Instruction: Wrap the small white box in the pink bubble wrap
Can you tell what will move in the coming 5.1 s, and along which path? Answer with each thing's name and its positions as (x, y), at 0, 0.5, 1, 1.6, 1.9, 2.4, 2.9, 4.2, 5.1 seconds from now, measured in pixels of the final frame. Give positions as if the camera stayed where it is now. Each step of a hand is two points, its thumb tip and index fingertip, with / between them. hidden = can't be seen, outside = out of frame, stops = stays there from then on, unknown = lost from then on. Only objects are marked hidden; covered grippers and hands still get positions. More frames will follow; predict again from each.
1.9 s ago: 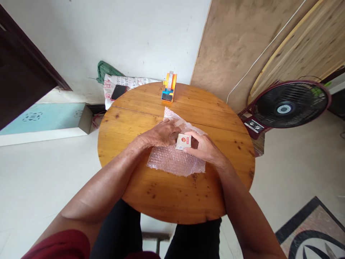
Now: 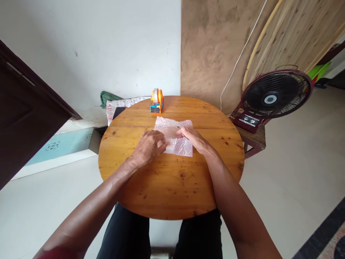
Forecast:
left hand: (166, 143)/(164, 145) (169, 142)/(166, 143) (169, 143)/(166, 143) (170, 141)/(167, 138) (162, 143)/(161, 140) (161, 144)/(151, 138) (170, 143)/(161, 144) (170, 147)/(172, 147) (170, 148)/(175, 145)
right hand: (182, 127)/(176, 134) (174, 142)/(177, 144) (175, 142)/(178, 142) (170, 145)/(171, 145) (170, 145)/(171, 145) (170, 145)/(171, 146) (170, 145)/(171, 146) (181, 143)/(176, 136) (185, 146)/(190, 146)

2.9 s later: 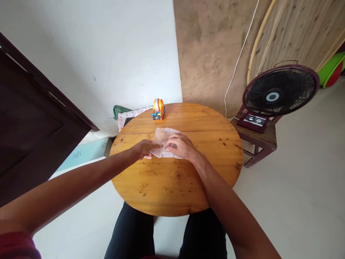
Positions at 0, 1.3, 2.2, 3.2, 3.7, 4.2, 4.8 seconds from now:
left hand: (166, 146)/(159, 148) (167, 149)/(169, 149) (167, 150)/(172, 147) (166, 151)/(168, 145) (166, 149)/(164, 141) (169, 148)/(167, 141) (169, 151)/(169, 143)
right hand: (166, 148)/(168, 149) (178, 146)/(173, 139) (180, 148)/(185, 149) (167, 145)/(171, 133) (166, 154)/(163, 133) (166, 147)/(158, 134) (174, 124)/(167, 121)

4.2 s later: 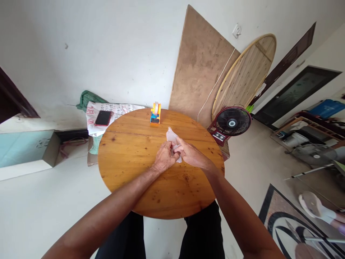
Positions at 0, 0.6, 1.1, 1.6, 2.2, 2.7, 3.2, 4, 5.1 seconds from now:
pink bubble wrap sheet: (174, 144) (176, 145) (176, 145) (176, 145) (176, 145) (177, 147) (177, 147) (176, 146) (176, 153)
left hand: (178, 154)/(176, 147) (176, 156)/(177, 149) (175, 156)/(177, 149) (176, 156)/(177, 147) (177, 156)/(178, 141) (177, 156)/(177, 139) (177, 156)/(182, 149) (177, 155)/(180, 149) (176, 155)/(175, 149)
right hand: (181, 153)/(172, 139) (186, 132)/(178, 128) (178, 133)/(177, 133) unknown

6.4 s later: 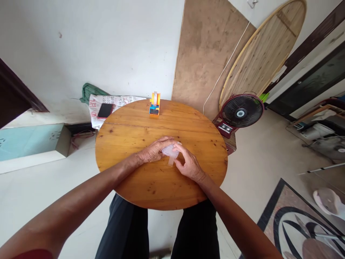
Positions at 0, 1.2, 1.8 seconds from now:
pink bubble wrap sheet: (171, 151) (174, 139) (176, 142)
left hand: (167, 155)/(178, 143) (178, 143)/(178, 135) (179, 146)/(178, 136)
right hand: (178, 160)/(174, 144) (181, 134)/(183, 125) (183, 133)/(181, 133)

